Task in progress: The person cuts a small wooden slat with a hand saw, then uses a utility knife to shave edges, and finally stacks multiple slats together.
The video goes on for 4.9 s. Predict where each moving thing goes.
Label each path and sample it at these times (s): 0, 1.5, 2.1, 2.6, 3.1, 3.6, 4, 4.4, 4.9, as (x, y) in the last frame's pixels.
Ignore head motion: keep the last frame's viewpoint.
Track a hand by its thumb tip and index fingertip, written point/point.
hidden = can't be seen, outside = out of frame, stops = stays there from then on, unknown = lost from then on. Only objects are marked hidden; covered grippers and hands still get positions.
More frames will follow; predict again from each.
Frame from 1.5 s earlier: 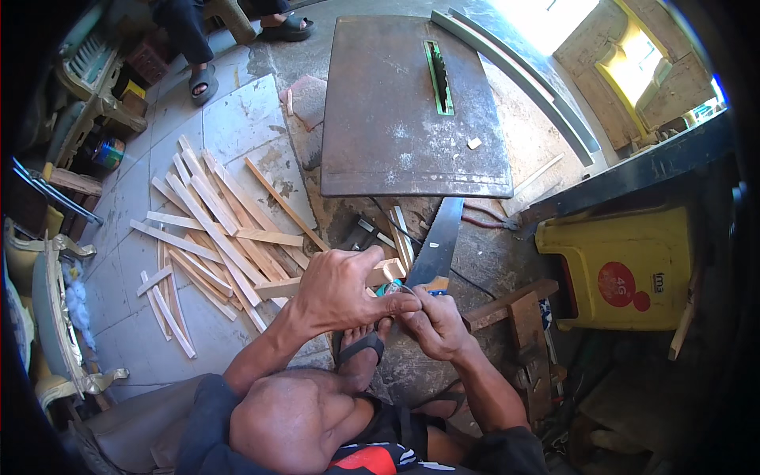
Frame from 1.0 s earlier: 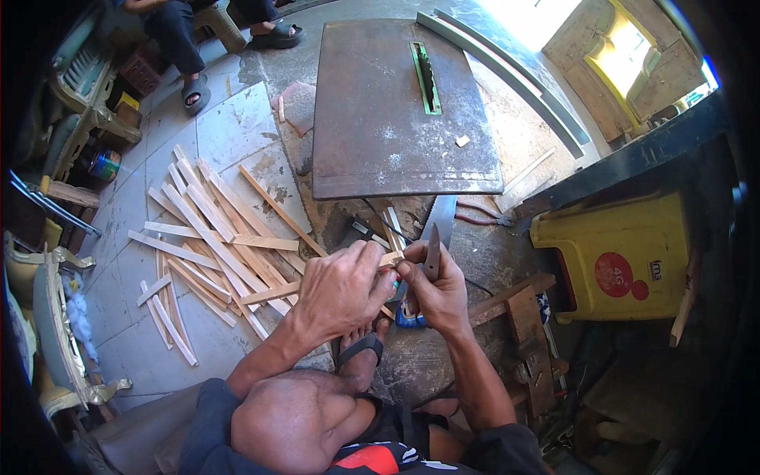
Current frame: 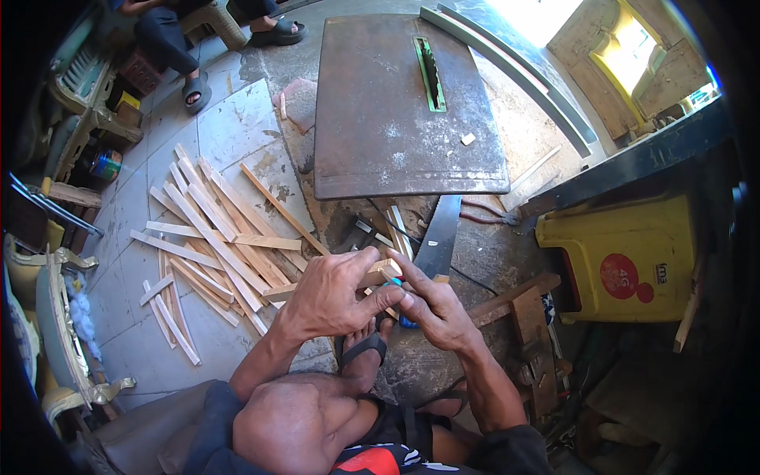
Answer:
notched wooden slat: (332, 283) (323, 304) (326, 305) (319, 307) (323, 310) (317, 311) (320, 310) (326, 301) (325, 297)
left hand: (405, 297)/(382, 265) (392, 283)/(362, 277) (393, 279)/(367, 280) (388, 288)/(365, 280) (387, 289)/(370, 282) (382, 291)/(364, 285) (385, 287)/(368, 281) (387, 276)/(370, 274) (391, 280)/(370, 275)
right hand: (401, 298)/(394, 250) (396, 294)/(390, 256) (395, 288)/(397, 256) (397, 296)/(389, 256) (391, 292)/(388, 256) (392, 299)/(385, 257) (392, 290)/(390, 253) (402, 277)/(399, 247) (401, 287)/(407, 283)

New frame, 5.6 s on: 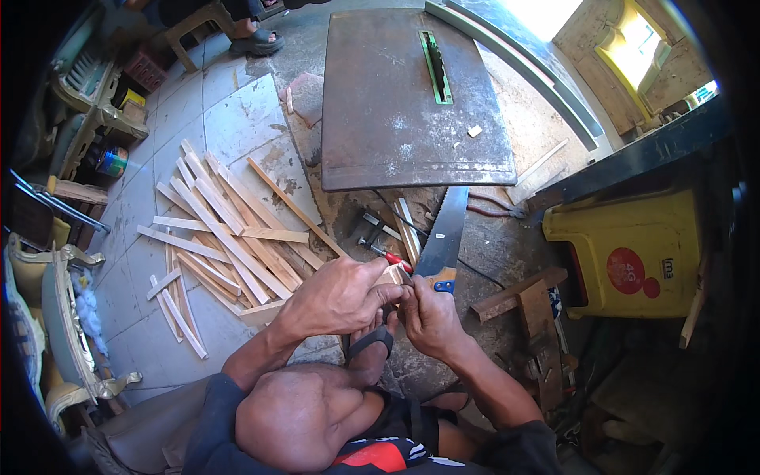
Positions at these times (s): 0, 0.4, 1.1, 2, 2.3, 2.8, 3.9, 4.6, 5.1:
notched wooden slat: (323, 296) (319, 293) (350, 294) (345, 286) (343, 283) (338, 293) stops
left hand: (399, 291)/(382, 278) (402, 300)/(386, 286) (406, 288)/(399, 283) (411, 290)/(397, 266) (411, 289)/(394, 269) (410, 285)/(382, 275) (407, 268)/(378, 271) (403, 267)/(377, 270) (404, 272)/(384, 269)
right hand: (400, 292)/(408, 292) (400, 301)/(408, 297) (410, 299)/(418, 293) (407, 299)/(408, 279) (406, 298)/(408, 276) (397, 307)/(409, 284) (408, 282)/(408, 252) stops

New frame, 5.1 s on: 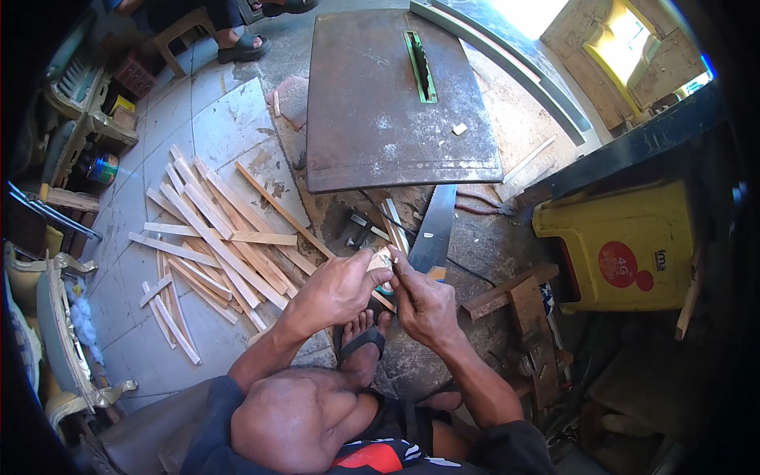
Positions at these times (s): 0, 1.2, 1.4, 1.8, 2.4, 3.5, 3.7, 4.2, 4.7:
notched wooden slat: (324, 297) (325, 294) (335, 293) (349, 274) (357, 275) (319, 266) (320, 263) (310, 260) (331, 265)
long pale wooden slat: (395, 228) (395, 228) (395, 228) (395, 228) (395, 228) (393, 229) (393, 227) (401, 251) (431, 255)
small blue-handled knife: (401, 275) (401, 273) (405, 272) (428, 261) (457, 255) (464, 280) stops
left hand: (391, 272)/(371, 269) (391, 271)/(372, 269) (394, 269)/(377, 266) (379, 258)/(380, 229) (390, 259)/(390, 239) (336, 233)/(339, 250) (335, 231)/(338, 245) (327, 234)/(330, 209) (360, 248)/(358, 221)
right hand: (395, 281)/(393, 247) (398, 277)/(390, 240) (399, 273)/(395, 236) (397, 257)/(405, 243) (442, 247)/(448, 247) (403, 255)/(407, 247) (399, 248)/(406, 240) (402, 275)/(403, 229) (417, 272)/(410, 225)

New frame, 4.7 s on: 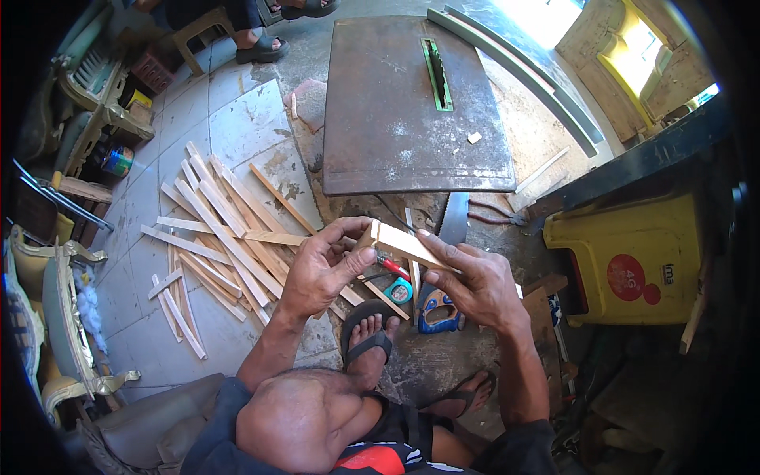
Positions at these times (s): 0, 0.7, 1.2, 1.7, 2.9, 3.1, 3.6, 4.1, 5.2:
notched wooden slat: (343, 267) (327, 279) (366, 268) (363, 264) (346, 289) (343, 293) (336, 294) (350, 307) (342, 288)
long pale wooden slat: (442, 260) (487, 248) (464, 255) (432, 251) (448, 287) (449, 291) (445, 307) (473, 304) (440, 318)
left hand: (373, 252)/(371, 225) (356, 230)/(360, 220) (397, 277)/(393, 245) (394, 266)/(383, 235) (395, 262)/(400, 251) (394, 262)/(397, 253) (387, 262)/(392, 264) (393, 255)/(393, 276) (380, 261)/(383, 272)
right hand: (428, 278)/(422, 231) (486, 234)/(471, 229) (493, 240)/(489, 242) (455, 253)/(448, 268) (413, 278)/(408, 250) (410, 279)/(406, 251) (402, 279)/(400, 254) (419, 276)/(414, 267) (395, 284)/(395, 262)

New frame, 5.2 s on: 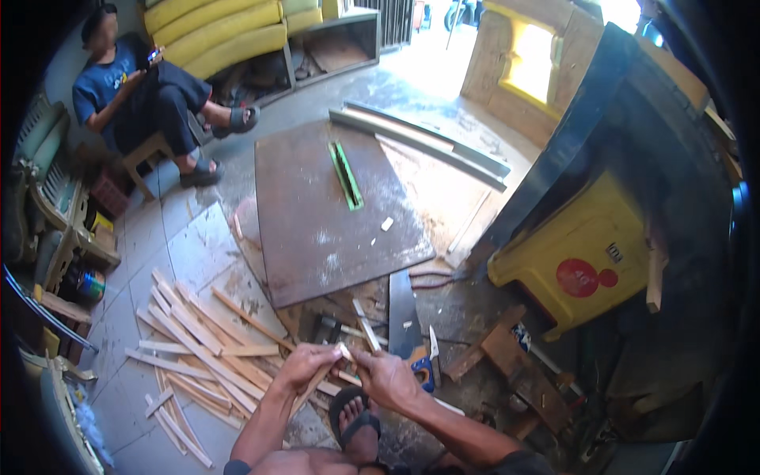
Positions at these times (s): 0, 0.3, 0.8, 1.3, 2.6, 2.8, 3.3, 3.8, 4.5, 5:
notched wooden slat: (313, 382) (316, 377) (317, 369) (314, 361) hidden hidden hidden (230, 349) (223, 304) hidden
long pale wooden slat: (401, 385) (398, 382) (386, 389) (387, 394) (413, 380) (419, 361) (384, 201) (285, 257) (318, 239) hidden
turquoise tape measure: (368, 373) (368, 373) (368, 373) (368, 373) (368, 373) (368, 373) (368, 373) (368, 373) (379, 356) (727, 175)
left hand: (339, 352)/(345, 360) (341, 347)/(347, 356) (345, 347)/(349, 351) (355, 338)/(354, 348) (357, 344)/(357, 353) (356, 314)/(360, 317) (249, 210)/(269, 202) (190, 291)/(202, 283) (207, 235)/(205, 223) unknown
right hand: (357, 368)/(351, 350) (357, 364)/(352, 346) (352, 366)/(352, 344) (360, 358)/(368, 328) (360, 362)/(360, 328) (361, 334)/(368, 296) (557, 317)/(557, 307) (464, 370)/(468, 356) (375, 367)/(382, 342) unknown

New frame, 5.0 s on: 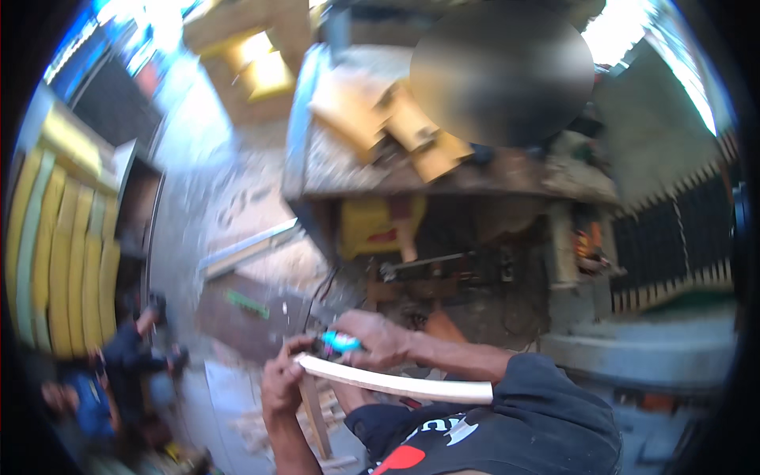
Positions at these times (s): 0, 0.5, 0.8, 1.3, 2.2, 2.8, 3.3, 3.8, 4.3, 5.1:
notched wooden slat: (313, 412) (321, 473) (463, 420) (669, 266) (660, 247) (588, 337) outside outside (318, 411) (309, 375)
long pale wooden slat: (394, 384) (436, 455) (511, 381) (651, 244) (639, 223) (556, 180) (440, 433) (382, 471) (255, 362) (285, 332)
turquoise tape measure: (340, 342) (504, 323) (595, 319) (595, 177) (615, 239) (610, 192) (582, 255) (490, 340) (372, 318) (340, 311)
left hand: (296, 368)/(313, 362) (284, 422)/(320, 396) (436, 320)/(443, 306) (673, 206)/(638, 205) (655, 170)/(625, 167) (567, 319)/(550, 311) outside outside (268, 416)/(276, 409) (275, 369)/(279, 364)
right hand: (347, 359)/(334, 329) (474, 337)/(452, 308) (552, 312)/(533, 288) (578, 233)/(566, 181) (610, 242)/(601, 249) (601, 179)/(592, 186) (568, 247)/(555, 251) (462, 341)/(438, 314) (364, 329)/(359, 317) (325, 302)/(315, 298)

